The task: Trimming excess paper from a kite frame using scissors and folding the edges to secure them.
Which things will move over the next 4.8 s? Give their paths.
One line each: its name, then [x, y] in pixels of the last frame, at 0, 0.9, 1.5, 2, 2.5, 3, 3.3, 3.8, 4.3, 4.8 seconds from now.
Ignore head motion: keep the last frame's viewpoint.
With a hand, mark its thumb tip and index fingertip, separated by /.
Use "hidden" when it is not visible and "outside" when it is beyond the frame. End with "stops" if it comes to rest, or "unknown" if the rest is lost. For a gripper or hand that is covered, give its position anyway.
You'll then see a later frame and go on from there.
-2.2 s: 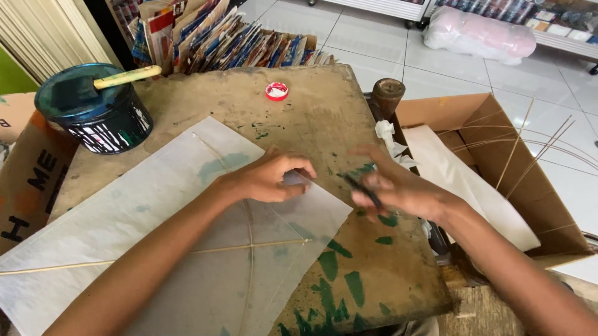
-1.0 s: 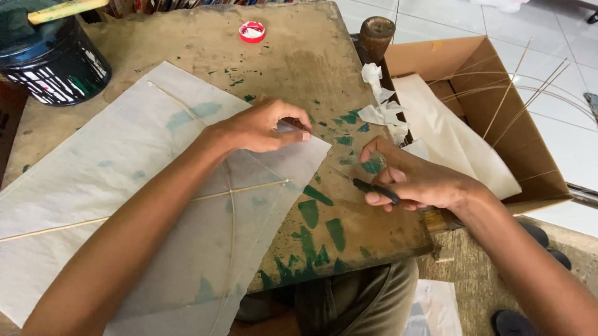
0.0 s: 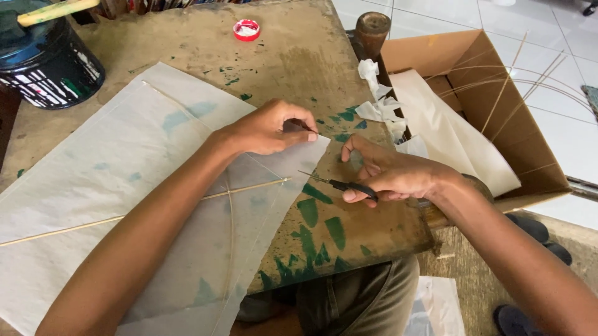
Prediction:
black-handled scissors: [344, 186] [338, 186] [337, 187] [336, 186] [337, 191] [337, 192] [337, 192] [334, 191] [328, 188] [324, 187]
right hand: [341, 200]/[341, 163] [337, 204]/[335, 168] [340, 207]/[336, 169] [335, 203]/[334, 166] [337, 211]/[336, 172] [340, 211]/[338, 172] [340, 213]/[338, 172] [337, 210]/[338, 171] [332, 207]/[333, 168] [326, 206]/[331, 165]

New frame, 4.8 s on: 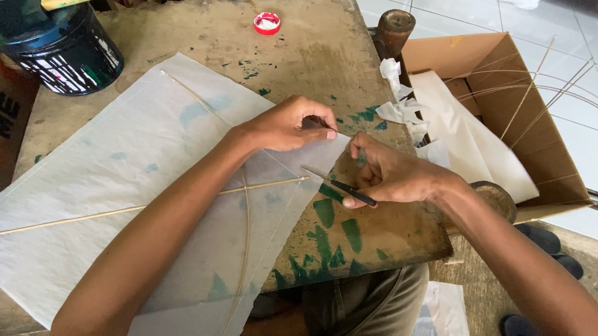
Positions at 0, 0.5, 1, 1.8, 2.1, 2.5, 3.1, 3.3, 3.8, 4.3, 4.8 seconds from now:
black-handled scissors: [342, 187] [335, 183] [330, 182] [325, 177] [334, 179] [321, 176] [315, 174] [318, 173] [314, 171] stops
white paper kite with bamboo frame: [170, 201] [167, 202] [166, 203] [164, 202] [162, 202] [161, 203] stops
left hand: [333, 132]/[334, 139] [333, 132]/[332, 139] [335, 133]/[334, 139] [336, 131]/[338, 134] [336, 131]/[336, 133] [334, 131]/[336, 134] [339, 129]/[339, 131] stops
right hand: [345, 206]/[350, 165] [338, 205]/[346, 162] [323, 204]/[334, 158] [308, 197]/[318, 151] [327, 199]/[338, 158] [305, 194]/[318, 151] [303, 192]/[312, 144] [304, 190]/[313, 142] [304, 191]/[312, 142] [305, 194]/[312, 144] [310, 194]/[312, 138]

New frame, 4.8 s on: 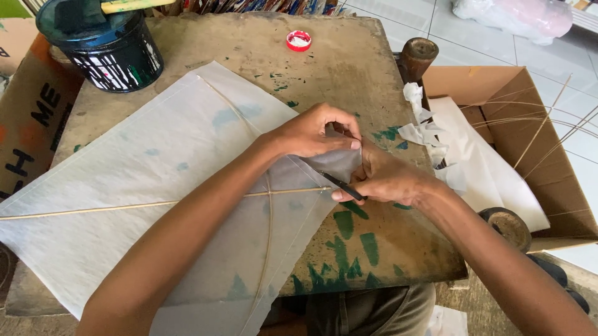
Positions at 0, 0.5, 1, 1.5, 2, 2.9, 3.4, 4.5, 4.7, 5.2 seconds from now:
black-handled scissors: [336, 182] [336, 182] [336, 181] [334, 177] [331, 175] [326, 174] [323, 172] [319, 170] [318, 167] [315, 165]
left hand: [364, 145]/[365, 143] [328, 124]/[330, 133] [319, 123]/[321, 131] [315, 119]/[318, 127] stops
right hand: [334, 204]/[337, 151] [327, 205]/[338, 165] [328, 204]/[342, 165] [330, 201]/[341, 163] [329, 199]/[339, 162] [322, 198]/[335, 162] [324, 193]/[336, 161] [317, 190]/[328, 160] [310, 184]/[323, 154] [305, 184]/[319, 151]

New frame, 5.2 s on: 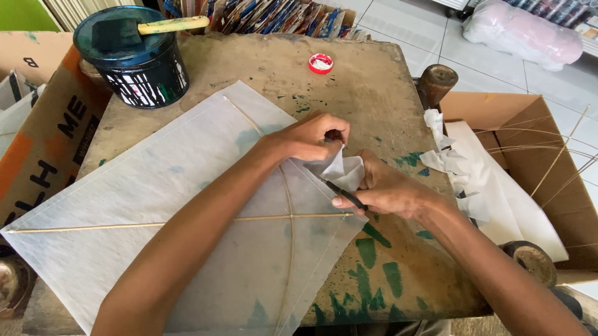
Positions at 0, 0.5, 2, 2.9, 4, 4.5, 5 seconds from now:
black-handled scissors: [338, 190] [333, 187] [325, 180] [324, 178] [315, 170] [316, 173] [312, 167]
left hand: [338, 143]/[343, 150] [338, 141]/[342, 150] [338, 139]/[343, 148] [301, 118]/[300, 127] [298, 116]/[295, 122] stops
right hand: [329, 209]/[342, 176] [326, 204]/[341, 172] [314, 198]/[330, 170] [316, 197]/[334, 165] [307, 183]/[324, 156] [303, 183]/[319, 153] [307, 178]/[325, 151]

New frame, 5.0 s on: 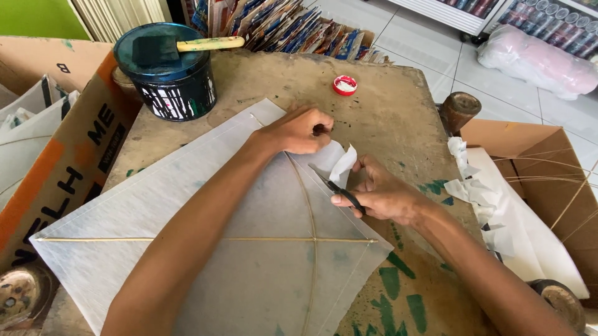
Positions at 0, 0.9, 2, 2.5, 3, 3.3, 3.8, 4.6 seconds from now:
black-handled scissors: [337, 189] [334, 187] [328, 178] [325, 173] [322, 172] [319, 171] [320, 172] [317, 165]
left hand: [325, 136]/[318, 142] [324, 136]/[321, 141] [324, 136]/[321, 143] [322, 136]/[321, 142] [323, 136]/[319, 143] [323, 136]/[321, 143] [315, 129]/[318, 138] [295, 122]/[305, 126]
right hand: [333, 201]/[350, 174] [328, 199]/[346, 171] [321, 188]/[338, 163] [318, 181]/[337, 161] [311, 179]/[330, 158] [308, 178]/[329, 156] [313, 184]/[332, 160] [309, 174]/[325, 154]

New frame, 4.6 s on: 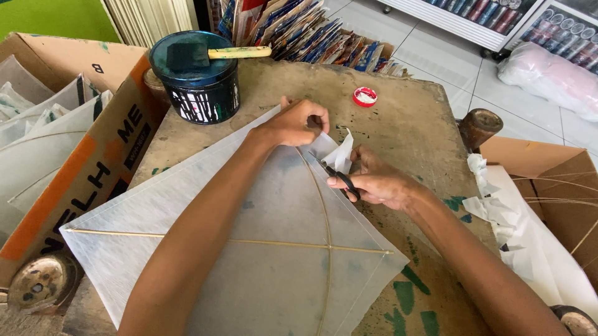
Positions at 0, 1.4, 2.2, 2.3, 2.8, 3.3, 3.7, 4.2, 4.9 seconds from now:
black-handled scissors: [335, 175] [333, 170] [328, 167] [327, 165] [324, 160] [324, 160] [323, 159] [321, 154] [319, 154]
left hand: [315, 131]/[325, 135] [316, 131]/[325, 132] [318, 131]/[326, 130] [319, 130]/[326, 129] [317, 129]/[325, 128] [312, 128]/[324, 129] [297, 118]/[309, 115] [304, 117]/[309, 109] [304, 115]/[309, 107]
right hand: [327, 183]/[344, 164] [323, 178]/[341, 159] [317, 171]/[334, 151] [315, 170]/[334, 150] [314, 169]/[332, 149] [314, 168]/[331, 146] [314, 166]/[332, 147] [312, 160]/[332, 144] [311, 163]/[329, 142]

